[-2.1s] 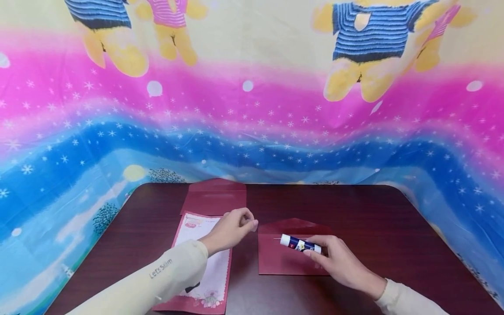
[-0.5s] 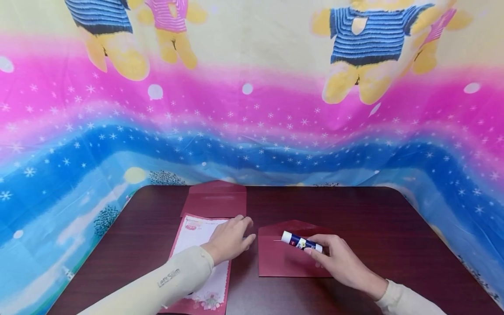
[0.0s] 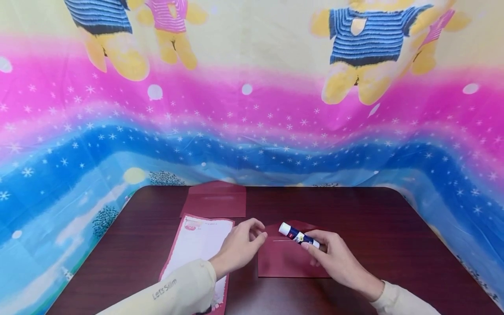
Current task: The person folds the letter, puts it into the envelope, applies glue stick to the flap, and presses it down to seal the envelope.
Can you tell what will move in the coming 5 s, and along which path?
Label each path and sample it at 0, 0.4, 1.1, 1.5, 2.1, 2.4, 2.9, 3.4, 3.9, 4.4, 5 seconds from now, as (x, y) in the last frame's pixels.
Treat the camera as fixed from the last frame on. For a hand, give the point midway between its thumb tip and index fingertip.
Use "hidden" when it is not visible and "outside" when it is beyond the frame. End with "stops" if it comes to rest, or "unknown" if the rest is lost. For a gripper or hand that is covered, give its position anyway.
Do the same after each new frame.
blue and white glue stick: (298, 236) (293, 236) (280, 236) (279, 236) (278, 236) (278, 237) (278, 238) (278, 238) (277, 239) (287, 234) (296, 221)
left hand: (269, 234) (284, 241) (282, 235) (280, 235) (279, 235) (279, 236) (280, 236) (279, 236) (281, 239) (282, 247) (269, 258)
right hand: (304, 242) (297, 243) (295, 244) (294, 243) (292, 243) (291, 247) (292, 247) (291, 246) (287, 245) (293, 237) (301, 220)

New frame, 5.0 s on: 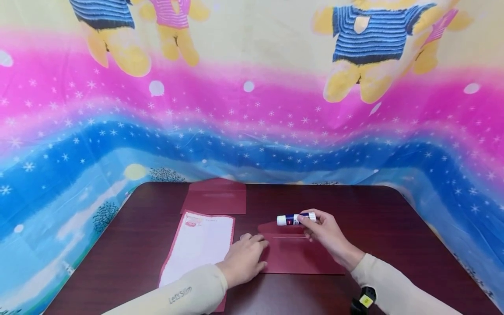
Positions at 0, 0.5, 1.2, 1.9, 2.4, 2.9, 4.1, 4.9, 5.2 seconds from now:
blue and white glue stick: (296, 219) (291, 223) (281, 230) (277, 232) (280, 232) (287, 232) (303, 232) (318, 233) (322, 233)
right hand: (301, 218) (292, 222) (280, 230) (277, 237) (279, 237) (286, 238) (303, 238) (318, 239) (323, 239)

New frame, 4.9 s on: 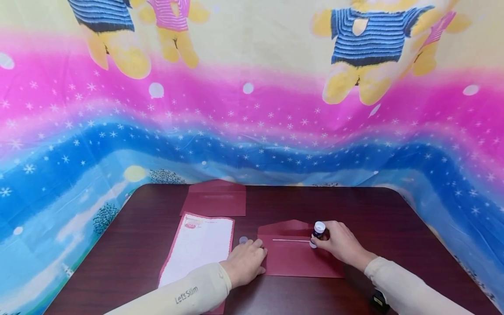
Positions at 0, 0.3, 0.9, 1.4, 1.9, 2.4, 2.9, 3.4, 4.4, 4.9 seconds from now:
blue and white glue stick: (317, 234) (322, 235) (319, 231) (294, 229) (276, 233) (278, 233) (283, 233) (291, 234) (310, 235) (320, 235)
right hand: (317, 241) (323, 240) (320, 237) (294, 234) (275, 238) (276, 237) (282, 238) (290, 239) (310, 240) (319, 241)

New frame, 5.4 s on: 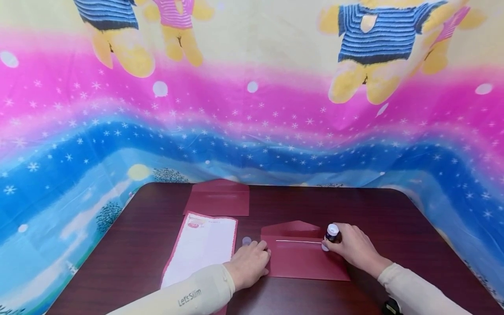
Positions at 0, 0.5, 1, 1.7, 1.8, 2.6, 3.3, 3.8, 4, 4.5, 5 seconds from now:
blue and white glue stick: (330, 237) (329, 232) (327, 227) (311, 232) (308, 232) (293, 228) (295, 234) (295, 235) (296, 235) (296, 239) (297, 241)
left hand: (272, 264) (270, 265) (269, 266) (296, 246) (298, 242) (291, 225) (293, 230) (294, 231) (293, 231) (294, 235) (277, 236)
right hand: (330, 242) (329, 237) (328, 229) (316, 233) (314, 235) (307, 245) (307, 248) (307, 249) (307, 251) (302, 251) (304, 254)

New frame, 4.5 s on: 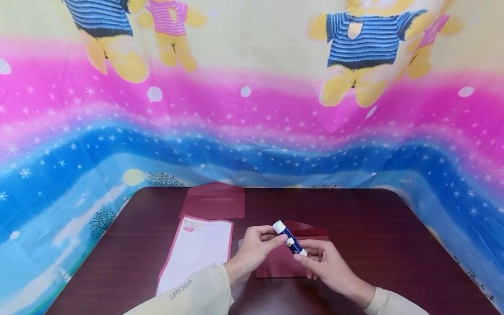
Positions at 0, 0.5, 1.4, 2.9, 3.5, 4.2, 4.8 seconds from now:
blue and white glue stick: (290, 239) (291, 241) (291, 246) (285, 255) (284, 256) (280, 256) (283, 260)
small translucent glue cap: hidden hidden (242, 244) (263, 250) (264, 251) (262, 252) (270, 254)
left hand: (288, 235) (271, 237) (249, 249) (269, 252) (270, 254) (268, 254) (274, 256)
right hand: (296, 251) (298, 254) (300, 262) (292, 265) (290, 266) (286, 263) (283, 264)

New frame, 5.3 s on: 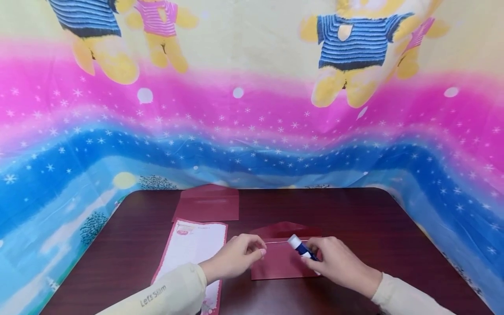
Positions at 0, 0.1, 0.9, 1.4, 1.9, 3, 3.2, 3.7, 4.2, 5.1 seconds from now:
blue and white glue stick: (302, 250) (312, 249) (350, 234) (363, 233) stops
small translucent glue cap: (294, 241) (302, 238) (343, 222) (356, 221) stops
left hand: (269, 254) (268, 255) (268, 260) (269, 262) (269, 263) (266, 253) (263, 245) (265, 237) (265, 241) (272, 252)
right hand: (305, 257) (312, 254) (352, 239) (364, 238) (366, 240) (360, 224) (348, 225) (317, 237) (304, 243) (301, 256)

